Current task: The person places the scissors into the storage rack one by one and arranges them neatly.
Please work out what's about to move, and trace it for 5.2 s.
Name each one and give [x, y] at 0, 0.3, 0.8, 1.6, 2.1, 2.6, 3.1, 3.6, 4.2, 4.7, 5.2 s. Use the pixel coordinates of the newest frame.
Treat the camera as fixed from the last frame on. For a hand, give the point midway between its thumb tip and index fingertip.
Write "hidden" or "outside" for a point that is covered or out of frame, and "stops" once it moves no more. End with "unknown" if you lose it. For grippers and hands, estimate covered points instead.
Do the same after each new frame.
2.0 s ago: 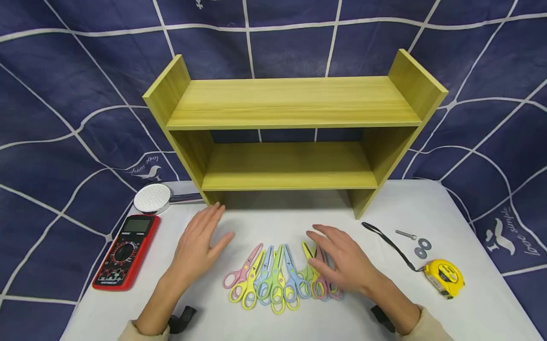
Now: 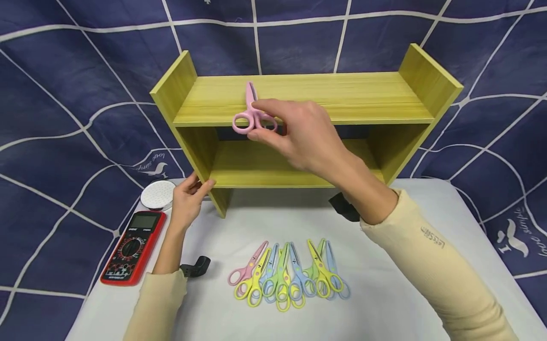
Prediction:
pink scissors: [253, 113] [228, 110] [207, 98] stops
green scissors: [279, 276] [279, 276] [279, 276] [279, 276] [280, 274] [279, 278] [271, 219] [278, 142] [264, 114] [252, 101] [252, 98]
right hand: [243, 120] [215, 108] [197, 102] [263, 277] [270, 293] [273, 296] [265, 241] [270, 157] [258, 108] [251, 91] [290, 210]

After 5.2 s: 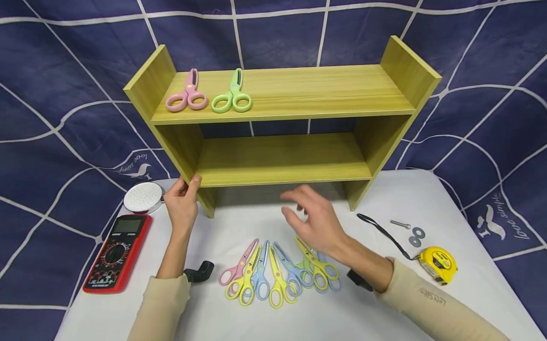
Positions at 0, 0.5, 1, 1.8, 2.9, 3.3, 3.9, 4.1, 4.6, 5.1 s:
blue scissors: [291, 268] [290, 266] [295, 275] [289, 185] [279, 98] [276, 95] stops
yellow scissors: [315, 263] [315, 263] [315, 263] [315, 263] [315, 263] [315, 263] [315, 263] [315, 263] [317, 270] [323, 274]
right hand: [277, 206] [285, 293] [291, 302] [277, 210] [280, 92] [278, 91] [298, 225] [308, 259] [319, 291] [318, 299]

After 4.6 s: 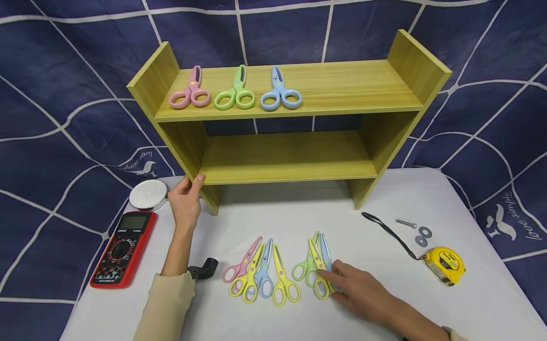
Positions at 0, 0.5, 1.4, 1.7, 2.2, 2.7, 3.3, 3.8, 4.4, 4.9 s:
yellow scissors: [320, 269] [327, 274] [346, 160] [341, 129] [335, 101] [323, 90] stops
blue scissors: [327, 258] [327, 258] [327, 258] [327, 258] [327, 258] [327, 258] [327, 258] [328, 264] [333, 268] [332, 268]
right hand: [322, 290] [322, 298] [340, 181] [344, 144] [342, 100] [330, 86] [313, 209] [317, 289] [327, 294] [329, 290]

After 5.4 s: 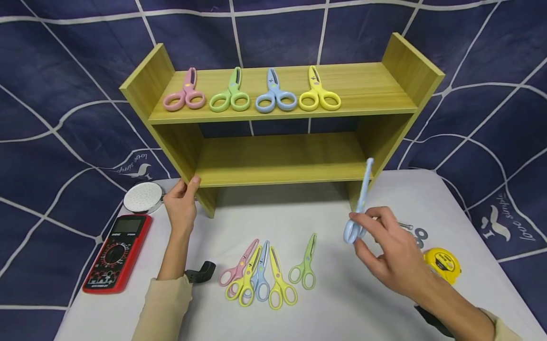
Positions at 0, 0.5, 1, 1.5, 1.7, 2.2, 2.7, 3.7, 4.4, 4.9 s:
blue scissors: [360, 208] [387, 142] [378, 105] [365, 90] stops
green scissors: [305, 265] [305, 265] [305, 265] [305, 265] [305, 265] [305, 265] [306, 265] [281, 248] [237, 197] [218, 172]
right hand: [351, 230] [382, 165] [397, 106] [386, 90] [379, 119] [309, 253] [300, 284] [276, 267] [230, 210] [211, 180]

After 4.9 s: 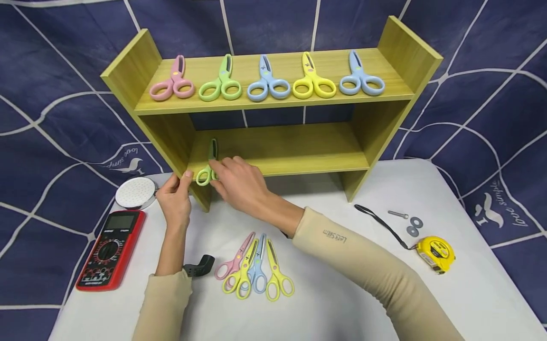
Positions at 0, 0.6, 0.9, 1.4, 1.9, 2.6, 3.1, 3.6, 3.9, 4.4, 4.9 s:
yellow scissors: [276, 274] [276, 274] [276, 274] [275, 275] [278, 280] [254, 199] [247, 181] [244, 161] stops
right hand: [204, 173] [212, 194] [235, 257] [266, 303] [272, 307] [247, 216] [243, 190] [240, 168] [241, 164] [239, 220] [236, 291]

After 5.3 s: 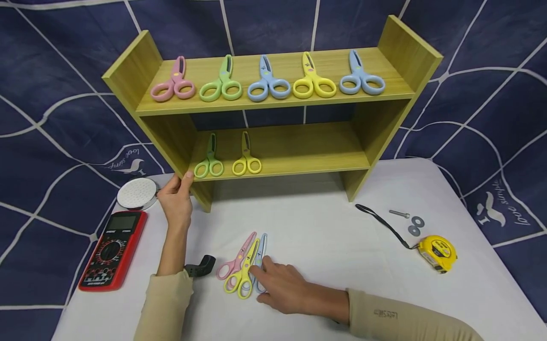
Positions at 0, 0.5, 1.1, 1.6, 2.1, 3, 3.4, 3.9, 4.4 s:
blue scissors: [259, 263] [261, 264] [271, 253] [286, 199] [281, 169] [277, 156] stops
right hand: [249, 291] [257, 291] [266, 272] [279, 213] [281, 176] [247, 252] [236, 296] [239, 297] [247, 295]

